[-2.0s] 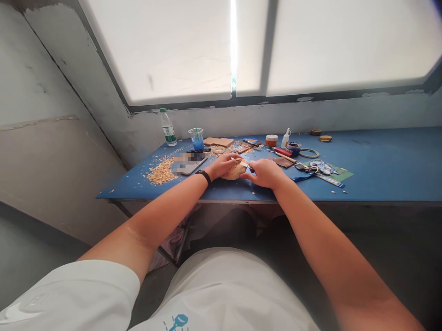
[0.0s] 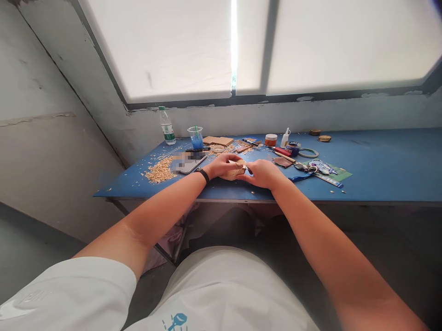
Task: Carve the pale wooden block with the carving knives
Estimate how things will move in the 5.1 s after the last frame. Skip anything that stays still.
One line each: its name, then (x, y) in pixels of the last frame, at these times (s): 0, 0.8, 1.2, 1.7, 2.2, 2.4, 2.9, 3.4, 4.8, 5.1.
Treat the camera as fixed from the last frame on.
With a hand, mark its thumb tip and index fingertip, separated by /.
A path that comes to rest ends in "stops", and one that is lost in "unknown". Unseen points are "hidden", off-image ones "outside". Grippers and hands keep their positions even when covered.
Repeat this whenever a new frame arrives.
left hand: (244, 166)/(243, 163) (241, 163)/(238, 160) (243, 161)/(238, 162) (242, 169)/(242, 163) (242, 165)/(240, 163) (242, 161)/(239, 164) (242, 169)/(244, 162) (242, 160)/(242, 158) (241, 152)/(238, 158) (239, 155)/(239, 159)
right hand: (237, 176)/(248, 172) (238, 173)/(251, 170) (237, 171)/(252, 171) (236, 176)/(246, 171) (235, 175)/(249, 171) (235, 174)/(251, 171) (236, 176)/(246, 172) (236, 173)/(249, 168) (238, 165)/(250, 170) (239, 168)/(251, 172)

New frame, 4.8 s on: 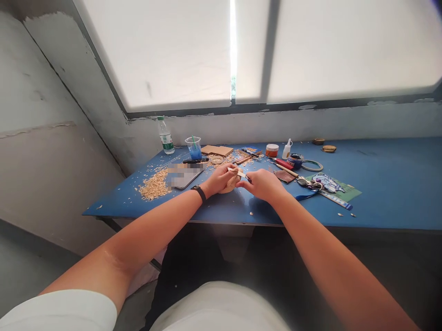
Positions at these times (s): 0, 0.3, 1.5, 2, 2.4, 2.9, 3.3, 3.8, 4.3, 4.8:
pale wooden block: (232, 182) (234, 182) hidden (224, 177) (226, 178) (228, 180) (230, 178) (225, 183) stops
black-handled carving knife: (247, 177) (250, 180) (243, 176) (237, 174) (242, 174) stops
right hand: (236, 181)/(249, 185) (237, 185)/(251, 188) (233, 179)/(245, 183) (226, 174)/(240, 182) (230, 176)/(246, 183) (231, 178)/(244, 185) (230, 178)/(245, 186) (229, 176)/(245, 182) (229, 176)/(241, 181) (229, 177)/(243, 185)

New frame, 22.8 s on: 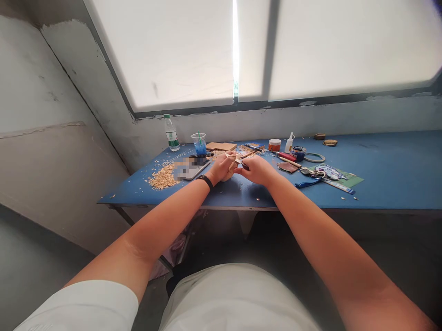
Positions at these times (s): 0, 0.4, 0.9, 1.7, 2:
left hand: (236, 155)/(236, 160) (237, 152)/(238, 161) (239, 155)/(237, 159) (238, 165)/(242, 155) (238, 170)/(240, 165)
right hand: (234, 170)/(246, 173) (232, 170)/(247, 171) (233, 170)/(246, 172) (227, 171)/(232, 172) (230, 171)/(233, 168)

